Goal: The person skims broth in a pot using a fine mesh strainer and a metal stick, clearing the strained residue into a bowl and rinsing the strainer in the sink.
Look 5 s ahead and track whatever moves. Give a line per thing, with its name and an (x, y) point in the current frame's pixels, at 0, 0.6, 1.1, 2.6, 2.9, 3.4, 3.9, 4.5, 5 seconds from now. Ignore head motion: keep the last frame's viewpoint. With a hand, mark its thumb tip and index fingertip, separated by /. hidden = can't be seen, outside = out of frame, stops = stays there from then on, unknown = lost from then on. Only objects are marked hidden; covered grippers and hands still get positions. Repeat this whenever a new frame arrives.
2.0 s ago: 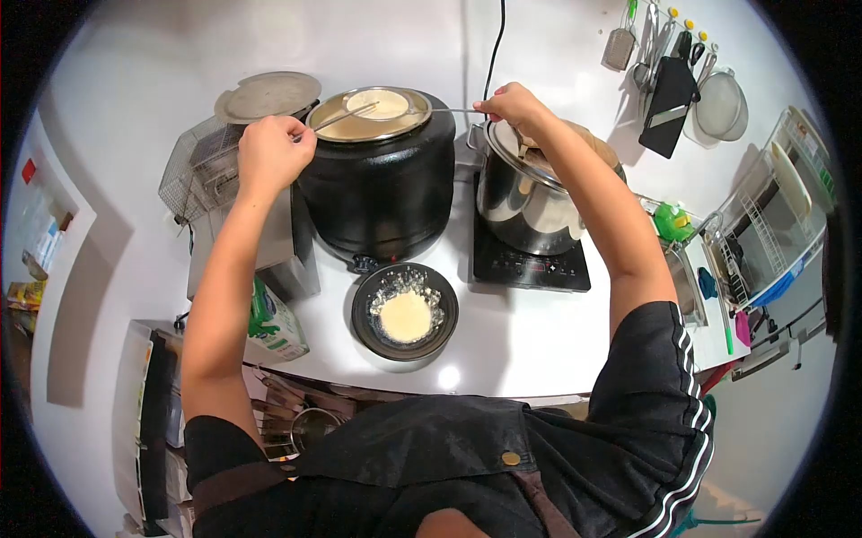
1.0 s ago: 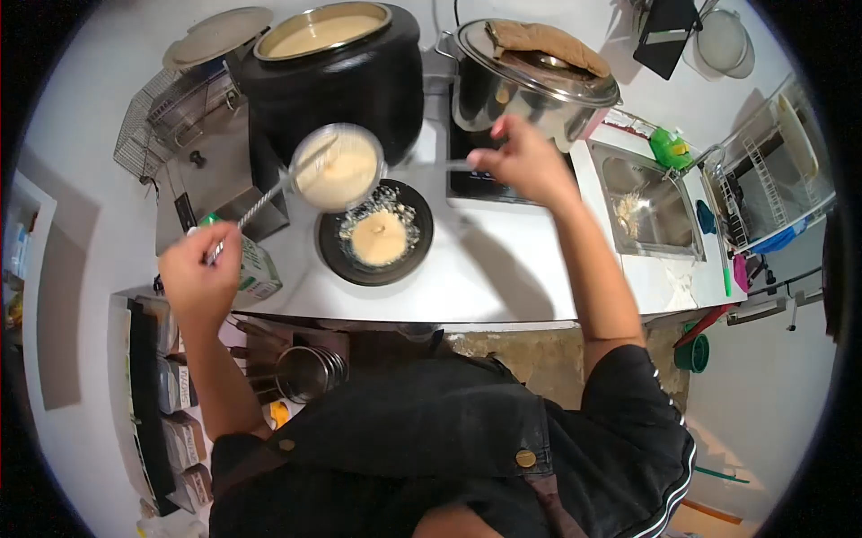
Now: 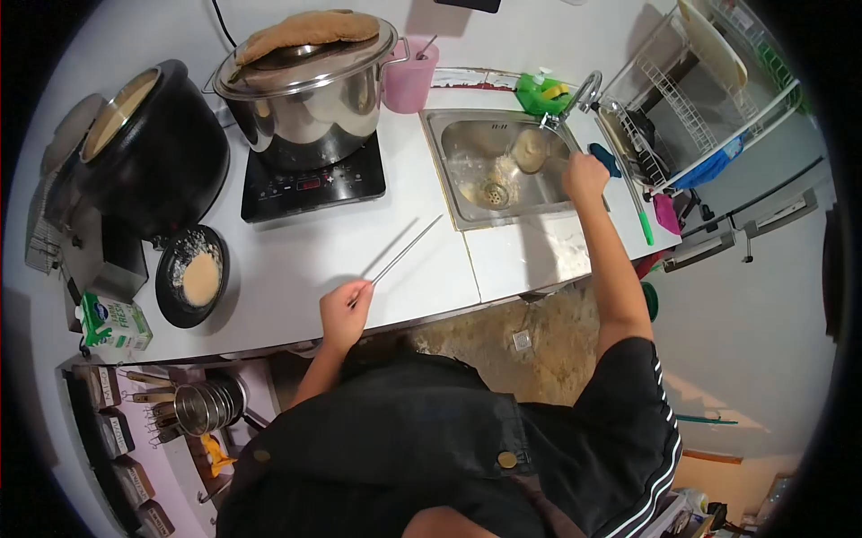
long-handled fine mesh strainer: (531, 149) (502, 164) (510, 135) (101, 115) (118, 110) (126, 114) (126, 110) (104, 134) (106, 129)
thin twisted metal stick: (399, 257) (335, 266) (320, 276) (146, 280) (140, 279) (144, 283) (144, 275) stops
left hand: (369, 286)/(367, 286) (310, 306)/(311, 306) (295, 318)/(296, 317) (140, 332)/(143, 329) (135, 330)/(138, 326) (139, 334)/(142, 332) (137, 328)/(141, 326) stops
right hand: (570, 164)/(575, 163) (507, 135)/(507, 135) (569, 141)/(573, 143) (106, 92)/(110, 88) (118, 98)/(120, 93) (109, 103)/(116, 93) (139, 65)/(154, 60) (148, 67)/(158, 64) (154, 65)/(165, 62)

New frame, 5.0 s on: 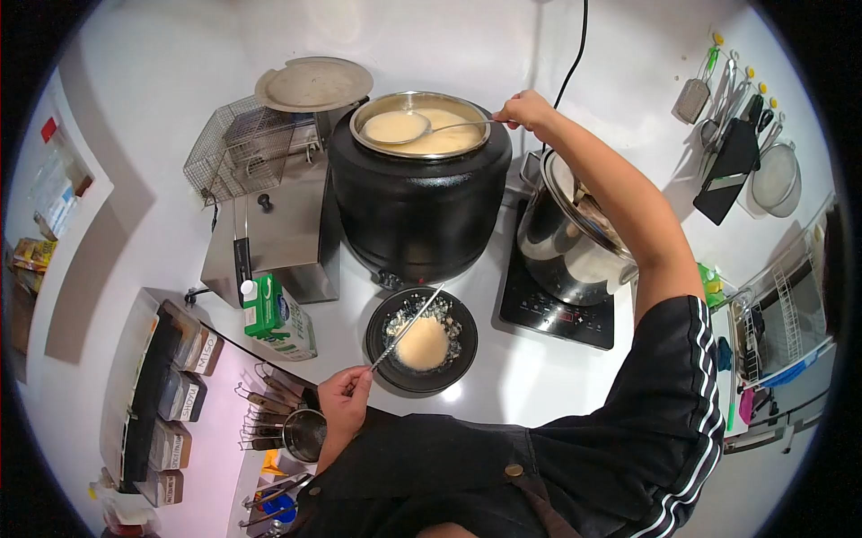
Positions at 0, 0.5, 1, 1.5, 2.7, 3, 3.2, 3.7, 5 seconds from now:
long-handled fine mesh strainer: (399, 128) (410, 124) (405, 126) (410, 124) (412, 122) (419, 121) stops
thin twisted metal stick: (405, 330) (408, 329) (410, 329) (363, 264) (367, 114) (378, 111) (396, 109) (379, 104) (376, 96)
left hand: (369, 374)/(369, 371) (371, 373)/(371, 370) (373, 372)/(373, 368) (311, 331)/(310, 327) (331, 105)/(328, 103) (341, 98)/(341, 96) (353, 99)/(351, 95) (344, 86)/(336, 85) (345, 74)/(337, 71)
right hand: (495, 114)/(505, 121) (508, 112)/(519, 119) (504, 116)/(519, 116) (508, 112)/(520, 120) (512, 109)/(524, 115) (516, 111)/(531, 121) stops

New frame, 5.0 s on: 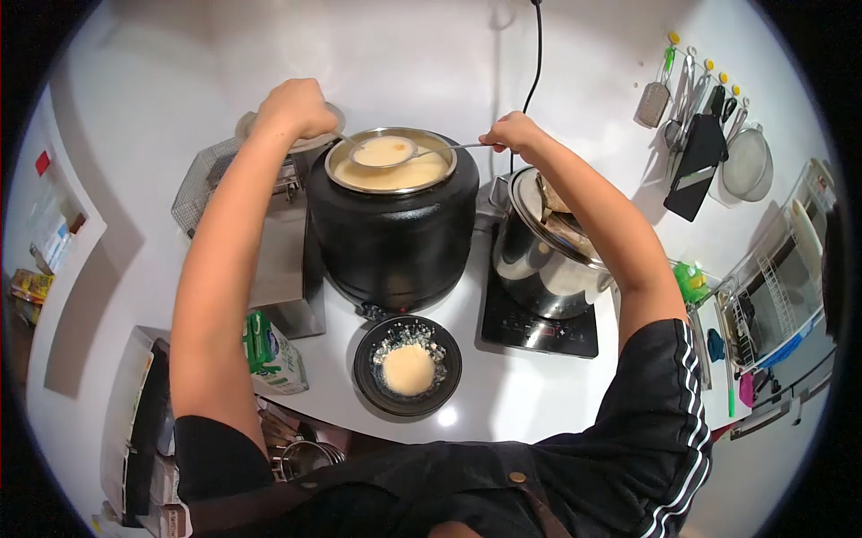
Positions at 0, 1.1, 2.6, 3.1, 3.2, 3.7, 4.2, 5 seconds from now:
thin twisted metal stick: (346, 139) (360, 137) (346, 140) (375, 143) (359, 143) (372, 129) (360, 139) (359, 131)
left hand: (316, 120)/(309, 116) (330, 121)/(321, 115) (319, 119)/(315, 114) (339, 119)/(335, 116) (330, 117)/(325, 114) (340, 116)/(330, 109) (333, 119)/(322, 110) (332, 116)/(319, 113)
right hand: (480, 137)/(493, 144) (480, 136)/(493, 141) (491, 141)/(501, 148) (489, 139)/(502, 146) (491, 141)/(503, 147) (494, 136)/(506, 143) (501, 139)/(513, 146) (492, 140)/(505, 148)

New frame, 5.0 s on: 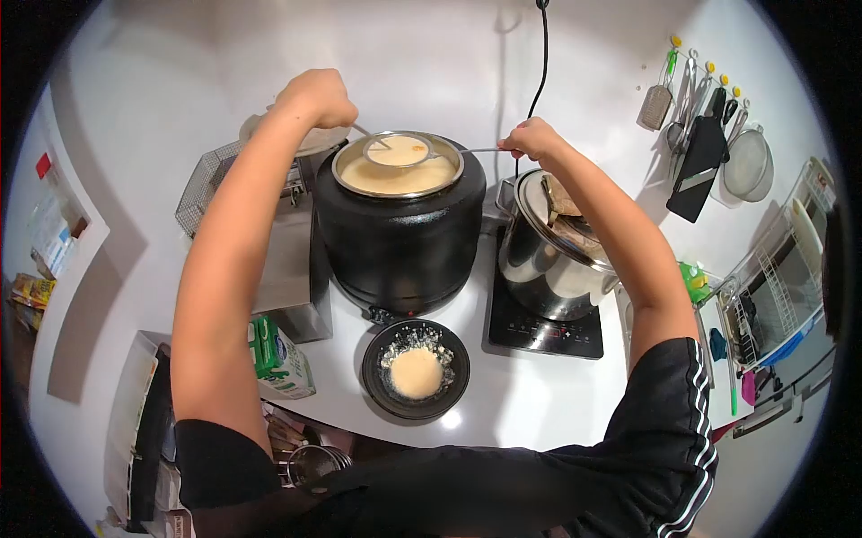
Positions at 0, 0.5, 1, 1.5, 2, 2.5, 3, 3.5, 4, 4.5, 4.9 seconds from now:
long-handled fine mesh strainer: (400, 151) (408, 159) (409, 162) (407, 164) (413, 164) (412, 164) (413, 154) (418, 167) (422, 167) stops
thin twisted metal stick: (369, 134) (370, 146) (391, 150) (399, 149) (395, 151) (380, 151) (382, 146) (372, 155) (388, 163) (393, 165) (377, 160)
left hand: (341, 120)/(328, 116) (339, 126)/(327, 119) (357, 132)/(348, 125) (365, 129)/(355, 120) (361, 133)/(350, 125) (350, 139)/(337, 130) (345, 135)/(329, 130) (337, 147)/(321, 150) (352, 158)/(341, 158) (356, 157)/(344, 156) (348, 157)/(336, 153)
right hand: (499, 144)/(512, 152) (509, 151)/(519, 157) (507, 153)/(519, 160) (510, 155)/(521, 161) (516, 155)/(528, 161) (513, 154)/(525, 160) (515, 155)/(526, 162) (519, 158)/(532, 161) (522, 161)/(535, 168) stops

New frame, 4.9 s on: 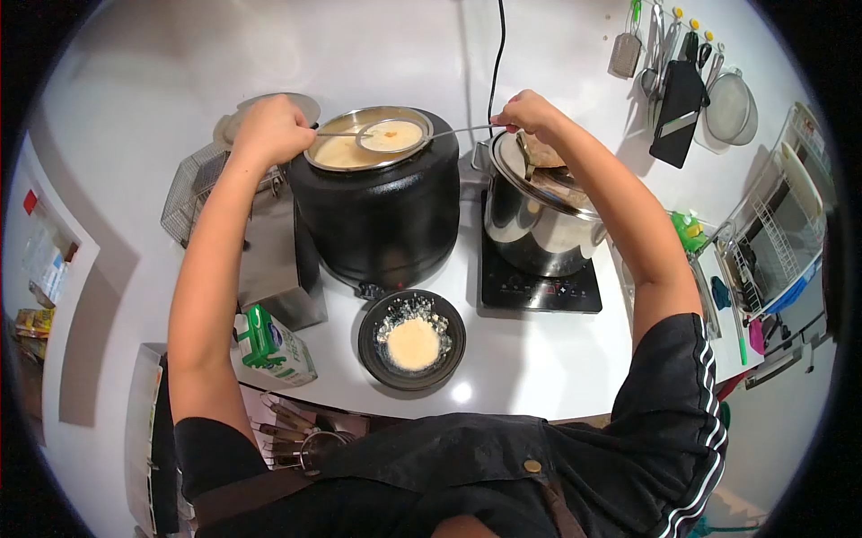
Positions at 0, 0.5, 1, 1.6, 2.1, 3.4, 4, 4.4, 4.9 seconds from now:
long-handled fine mesh strainer: (393, 136) (392, 137) (393, 137) (392, 137) (392, 137) (390, 133) (381, 130) (408, 296) (518, 310)
thin twisted metal stick: (341, 134) (376, 127) (373, 133) (365, 133) (356, 134) (313, 150) (287, 160) (304, 218) (334, 234)
left hand: (312, 135)/(301, 134) (344, 119)/(334, 118) (330, 131)/(326, 128) (324, 132)/(320, 130) (322, 134)/(313, 134) (276, 177)/(273, 183) (259, 187)/(258, 192) (263, 266)/(267, 267) (292, 292)/(296, 288)
right hand: (492, 119)/(509, 126) (490, 119)/(506, 126) (491, 116)/(506, 124) (491, 116)/(505, 124) (492, 121)/(507, 128) (487, 115)/(503, 119) (495, 122)/(512, 124) (534, 279)/(550, 260) (604, 361)/(612, 354)

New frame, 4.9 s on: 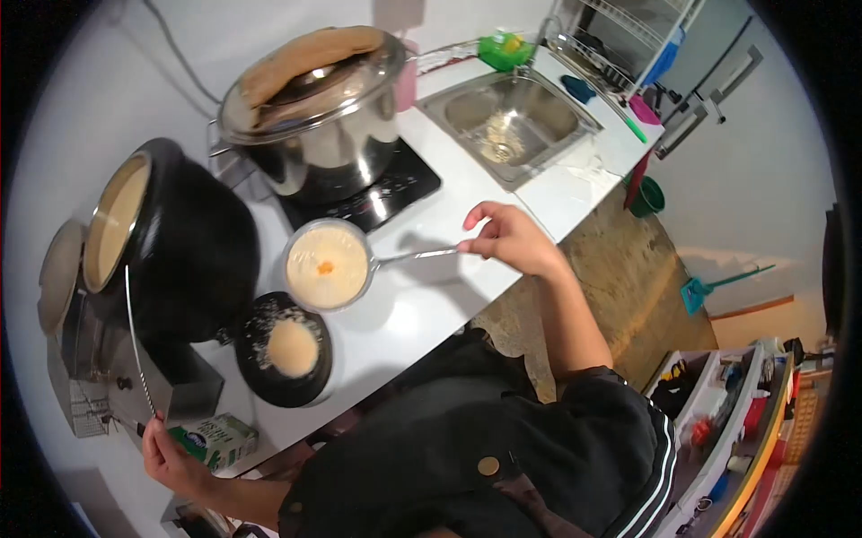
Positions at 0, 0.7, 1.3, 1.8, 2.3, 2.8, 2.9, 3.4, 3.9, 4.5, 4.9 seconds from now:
long-handled fine mesh strainer: (330, 265) (527, 132) (534, 96) (523, 102) (524, 91) (512, 97) (519, 86) outside (70, 225) (112, 198) (125, 224)
thin twisted metal stick: (136, 346) (352, 187) (358, 213) (339, 237) (326, 248) (341, 241) (361, 265) (237, 364) (179, 427) (171, 393) (170, 391)
left hand: (152, 424)/(154, 415) (376, 284)/(366, 277) (396, 300)/(388, 294) (375, 327)/(367, 320) (360, 347)/(352, 339) (370, 346)/(364, 337) (382, 341)/(376, 337) (264, 441)/(263, 437) (207, 492)/(205, 490) (187, 460)/(189, 458) (186, 454)/(188, 453)
right hand: (464, 250)/(471, 233) (563, 135)/(562, 134) (575, 117)/(575, 117) (556, 122)/(553, 123) (555, 123)/(552, 122) (571, 144)/(567, 136) (576, 147)/(572, 139) (483, 45)/(477, 7) (92, 139)/(79, 155) (135, 100)/(134, 104) (150, 123)/(150, 132)

